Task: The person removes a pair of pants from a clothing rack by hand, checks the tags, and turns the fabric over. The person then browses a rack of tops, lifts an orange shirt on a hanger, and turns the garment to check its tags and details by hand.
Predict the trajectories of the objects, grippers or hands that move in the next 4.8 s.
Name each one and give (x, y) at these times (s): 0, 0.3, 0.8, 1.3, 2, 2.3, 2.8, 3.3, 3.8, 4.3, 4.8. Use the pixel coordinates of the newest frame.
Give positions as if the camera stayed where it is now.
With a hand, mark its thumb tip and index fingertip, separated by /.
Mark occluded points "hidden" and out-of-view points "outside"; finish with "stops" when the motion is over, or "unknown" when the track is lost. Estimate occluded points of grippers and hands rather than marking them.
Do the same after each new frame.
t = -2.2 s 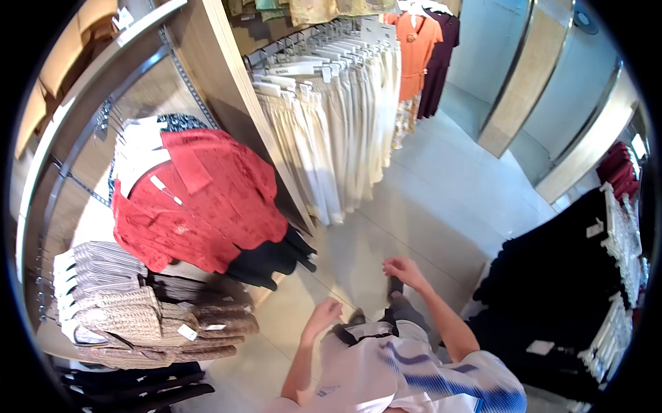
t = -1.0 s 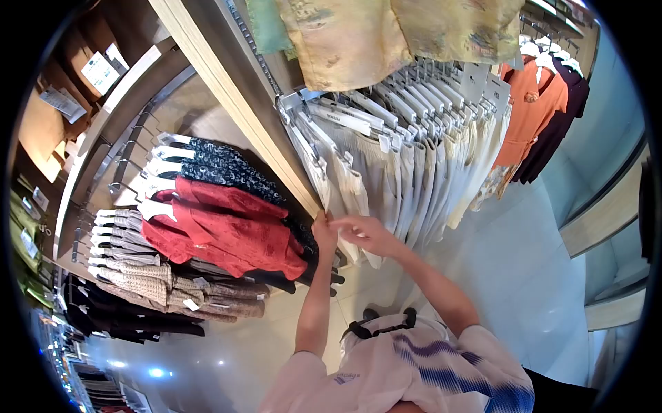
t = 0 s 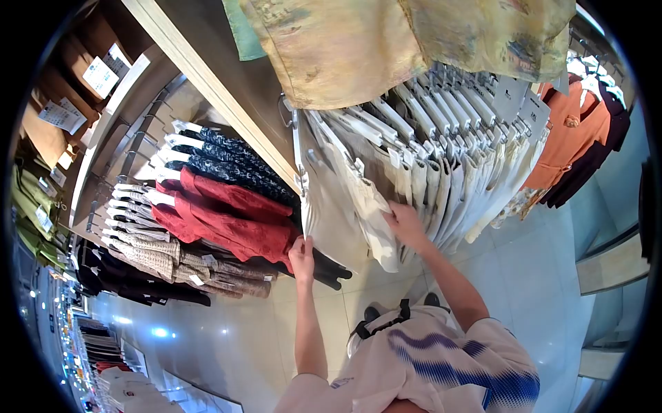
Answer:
beige elastic-waist pants on clip hanger: hidden hidden hidden hidden hidden hidden (433, 180) (433, 180) (433, 180) (410, 199) (409, 201)
cream pants on clip hanger: (324, 212) (322, 212) (326, 208) (323, 207) (336, 195) (333, 195) (331, 194) (328, 196) (328, 192) (326, 201) (322, 201)
cream gathered-waist pants on clip hanger: (373, 215) (354, 210) (346, 210) (342, 210) (361, 195) (361, 193) (357, 194) (353, 195) (350, 197) (343, 202) (337, 203)
light beige pants on clip hanger: (395, 184) (395, 184) (395, 184) (392, 199) (382, 205) (380, 197) (372, 201) stops
pale grey-beige pants on clip hanger: hidden hidden hidden (419, 186) (419, 186) (419, 186) (406, 194) (397, 207) (394, 201) (384, 186) (385, 184)
left hand: (310, 238)/(312, 243) (323, 237)/(325, 243) (339, 235)/(335, 236) (336, 235)/(327, 240) (383, 234)/(367, 220) (371, 216)/(366, 212) (363, 220)/(361, 216) (367, 219)/(364, 216) stops
right hand: (383, 213)/(389, 212) (352, 232)/(358, 232) (355, 240)/(349, 232) (407, 213)/(417, 198) (374, 232)/(373, 215) (391, 239)/(387, 227) (410, 213)/(424, 180) (408, 154)/(397, 154) (389, 157)/(391, 153) (421, 149)/(422, 138) (405, 154)/(416, 139)

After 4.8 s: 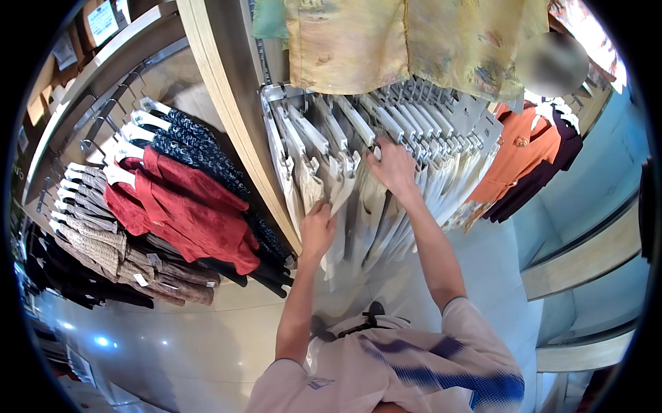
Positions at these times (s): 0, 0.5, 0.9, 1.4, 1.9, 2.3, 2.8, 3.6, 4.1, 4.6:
beige elastic-waist pants on clip hanger: (371, 196) (369, 193) (377, 208) (405, 254) (459, 281) (460, 289) (454, 311) (438, 322) (473, 329) (444, 326)
cream pants on clip hanger: (289, 191) (286, 196) (283, 197) (299, 201) stops
cream gathered-waist pants on clip hanger: (311, 188) (305, 191) (300, 190) (302, 191) (390, 235) stops
light beige pants on clip hanger: (336, 191) (342, 187) (350, 189) (348, 199) (340, 195) stops
pale grey-beige pants on clip hanger: (349, 181) (351, 180) (356, 183) (358, 196) (437, 244) stops
left hand: (332, 215)/(329, 212) (332, 214)/(328, 212) (336, 214)/(330, 212) (346, 226)/(335, 218) (403, 247)/(400, 238) (388, 281)/(383, 271) (327, 310)/(323, 299) (442, 321)/(431, 322) (383, 333)/(380, 345) (423, 334)/(411, 323)
right hand: (372, 153)/(382, 141) (380, 140)/(385, 136) (410, 185)/(413, 180) (490, 276)/(490, 279) (545, 264)/(541, 269) (538, 235)/(530, 234) (526, 231)/(514, 224) (492, 264)/(480, 262) (499, 265)/(487, 260) (434, 369)/(439, 358)

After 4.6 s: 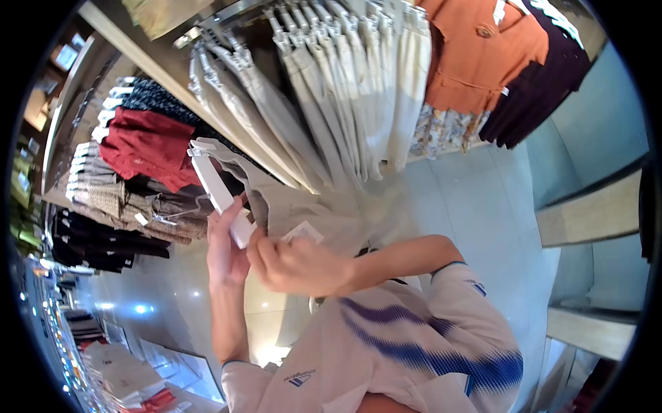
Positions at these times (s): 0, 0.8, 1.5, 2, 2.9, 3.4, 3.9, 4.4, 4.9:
beige elastic-waist pants on clip hanger: (295, 206) (342, 221) (299, 164) (276, 153) (262, 159) (267, 177) (270, 196) (312, 233) (327, 265)
left hand: (237, 200)/(243, 192) (241, 237)/(266, 228) (194, 140)/(167, 146) (169, 136)/(144, 144) (158, 151)/(133, 161) (160, 168)/(142, 166) (207, 198)/(191, 191) (259, 221)/(252, 226) (283, 244)/(267, 248)
right hand: (270, 258)/(261, 238) (364, 199)/(356, 169) (370, 156)/(367, 156) (363, 177)/(360, 172) (366, 172)/(352, 176) (357, 204)/(346, 184) (362, 212)/(360, 178) (365, 241)/(353, 236) (372, 287)/(370, 277)

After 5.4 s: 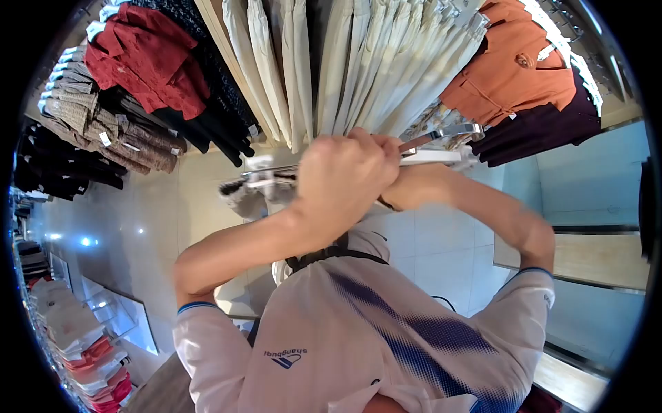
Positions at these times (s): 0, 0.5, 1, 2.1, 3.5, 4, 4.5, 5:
beige elastic-waist pants on clip hanger: (279, 196) (309, 182) (291, 172) (353, 192) (324, 141) (355, 143) (340, 150) (322, 143)
left hand: (366, 150)/(359, 154) (405, 130)/(405, 127) (366, 115)/(375, 99) (372, 120)/(378, 110) (254, 114)/(247, 93) (258, 107)/(239, 98) (269, 121)/(250, 109) (285, 114)/(259, 105)
right hand: (388, 197)/(370, 196) (372, 173)/(359, 172) (367, 164)/(357, 164) (356, 155)/(349, 154) (408, 167)/(408, 152) (434, 148)/(429, 144) (407, 157)/(401, 126) (401, 142)/(393, 103)

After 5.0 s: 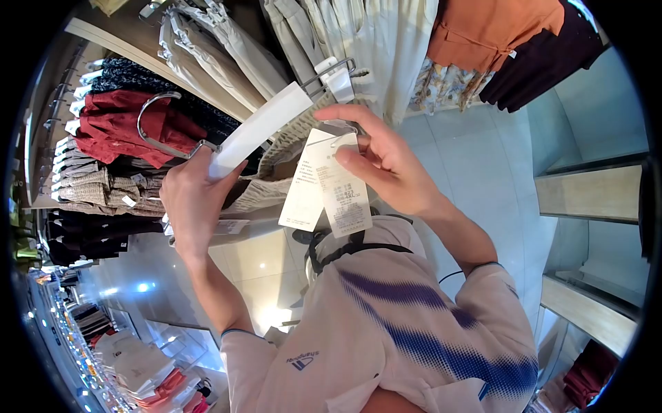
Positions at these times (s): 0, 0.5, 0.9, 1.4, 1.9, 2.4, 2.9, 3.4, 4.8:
beige elastic-waist pants on clip hanger: (269, 184) (233, 192) (252, 215) (265, 204) (255, 184) (290, 181) (297, 193) (301, 198) (273, 192)
left hand: (237, 162)/(211, 166) (227, 146)/(199, 160) (266, 172)/(228, 164) (259, 151)/(227, 153) (238, 139)/(215, 156) (234, 149)/(218, 162) (236, 157)/(220, 166) (236, 166)/(219, 175) (233, 146)/(211, 159)
right hand: (343, 156)/(320, 117) (298, 131)/(275, 97) (286, 132)/(284, 98) (310, 158)/(312, 116) (349, 135)/(345, 107) (357, 138)/(356, 137) (382, 134)/(372, 146) (387, 132)/(355, 137) (361, 174)/(346, 154)

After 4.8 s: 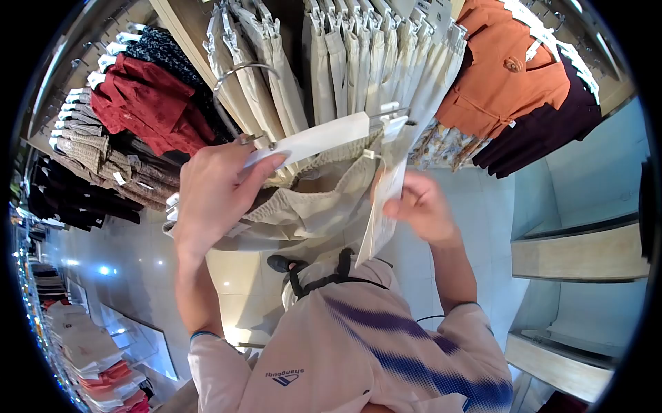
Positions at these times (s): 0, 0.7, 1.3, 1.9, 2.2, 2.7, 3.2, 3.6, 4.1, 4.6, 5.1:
beige elastic-waist pants on clip hanger: (305, 206) (284, 226) (263, 230) (267, 179) (278, 169) (257, 171) (224, 157) (225, 154) (224, 124) (265, 143) (250, 237)
left hand: (279, 157)/(251, 162) (273, 164)/(240, 175) (259, 147)/(228, 161) (164, 78)/(159, 96) (164, 66)/(156, 92) (134, 56)/(138, 66) unknown
right hand: (383, 208)/(372, 190) (365, 167)/(359, 161) (360, 188)/(347, 163) (361, 177)/(360, 168) (339, 183)/(338, 167) (341, 189)/(340, 178) (366, 195)/(369, 202) (386, 233)/(387, 231) (401, 201)/(394, 209) (428, 134)/(420, 101) (348, 144)/(350, 122)

